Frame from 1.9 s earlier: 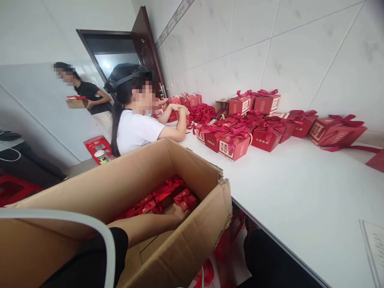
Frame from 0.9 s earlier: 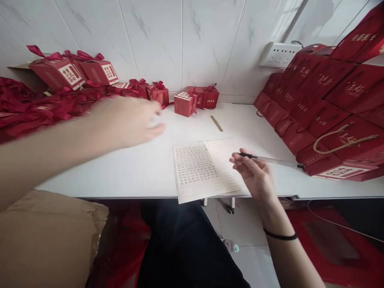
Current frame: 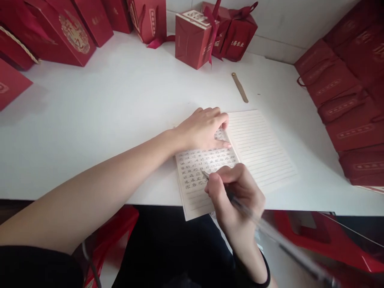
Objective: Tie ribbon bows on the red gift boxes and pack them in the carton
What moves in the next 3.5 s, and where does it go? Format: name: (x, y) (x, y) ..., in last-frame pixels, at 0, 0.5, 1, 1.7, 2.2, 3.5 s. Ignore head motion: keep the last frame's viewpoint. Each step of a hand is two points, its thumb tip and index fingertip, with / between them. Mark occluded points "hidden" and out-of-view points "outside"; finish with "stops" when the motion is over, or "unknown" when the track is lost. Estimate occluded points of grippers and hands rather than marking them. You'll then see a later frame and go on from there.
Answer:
clear pen with black grip: (258, 222) (241, 199) (235, 197) (246, 198) (267, 169) (267, 169)
small red gift box with ribbon bow: (195, 38) (195, 38) (195, 38) (195, 38) (195, 38) (181, 40)
left hand: (229, 147)/(223, 132) (230, 145)/(223, 130) (230, 144)/(224, 130) (229, 141)/(224, 130) (217, 133)/(216, 129) (207, 118)/(209, 120)
right hand: (212, 177)/(222, 193) (200, 177)/(214, 205) (201, 178)/(214, 205) (211, 176)/(225, 203) (272, 137)/(261, 124) (179, 44)/(202, 4)

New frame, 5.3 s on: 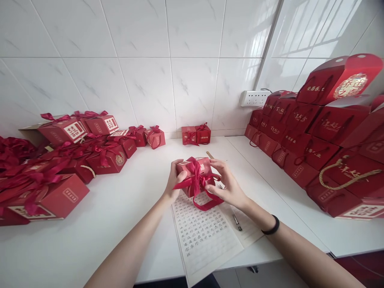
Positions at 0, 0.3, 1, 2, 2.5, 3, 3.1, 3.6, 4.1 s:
small red gift box with ribbon bow: (197, 177) (203, 178) hidden (171, 145) (171, 145) (176, 146) (177, 148) (178, 140) hidden
loose red satin ribbon: (207, 203) (207, 204) (186, 178) (187, 187) (132, 165) stops
left hand: (187, 168)/(183, 163) (178, 164)/(186, 163) (177, 164)/(181, 171) (207, 205)/(203, 206) (205, 201)/(201, 203) (196, 182)/(196, 184) (188, 171)/(190, 172) (187, 175)/(187, 176) (189, 175)/(189, 178)

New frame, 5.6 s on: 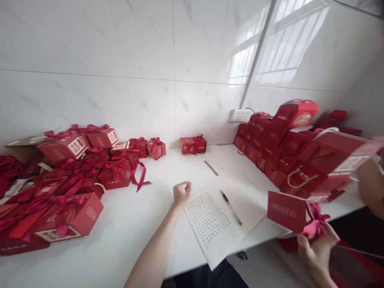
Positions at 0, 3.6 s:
left hand: (188, 182)/(183, 194) (160, 36)/(159, 34)

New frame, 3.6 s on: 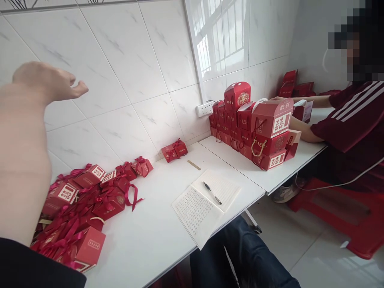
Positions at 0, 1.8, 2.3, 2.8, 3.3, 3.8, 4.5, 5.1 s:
open lined notebook: (205, 204) (206, 209) (189, 194) stops
small red gift box with ribbon bow: hidden (334, 236) (249, 218) (218, 206) (221, 207) (218, 204) (213, 201) (219, 202)
left hand: (88, 91)/(90, 87) (209, 184)/(209, 191) (194, 217)/(191, 207) (206, 212)/(201, 199) (212, 206)/(210, 196) (204, 206)/(203, 204) (213, 222)/(219, 224) (214, 201)/(214, 204)

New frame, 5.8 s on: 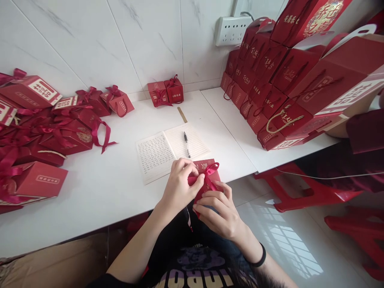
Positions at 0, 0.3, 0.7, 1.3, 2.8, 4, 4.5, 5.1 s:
left hand: (200, 174)/(197, 178) (201, 174)/(202, 175) (200, 174)/(202, 175) (201, 174)/(203, 176) (194, 165)/(191, 159) (187, 173)/(187, 185) (195, 170)/(187, 171) (208, 178)/(207, 177)
right hand: (200, 207)/(195, 209) (200, 209)/(193, 210) (213, 219)/(206, 213) (217, 196)/(219, 216) (218, 176)/(220, 162) (221, 168)/(227, 179) (235, 175)/(237, 192) (226, 206)/(234, 218)

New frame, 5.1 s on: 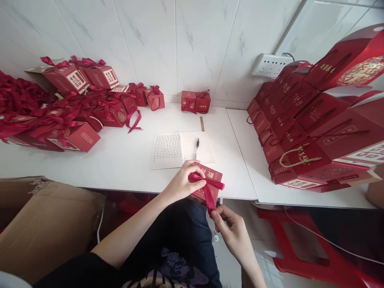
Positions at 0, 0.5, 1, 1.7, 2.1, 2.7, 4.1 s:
left hand: (204, 181)/(203, 181) (196, 171)/(202, 172) (200, 179)/(195, 175) (202, 181)/(206, 178) (203, 180)/(204, 180) (205, 179)/(205, 178) (207, 187)/(206, 184)
right hand: (212, 212)/(215, 228) (177, 200)/(171, 212) (177, 194)/(171, 208) (175, 195)/(173, 213) (172, 200)/(166, 214) (176, 197)/(173, 213) (213, 201)/(217, 213)

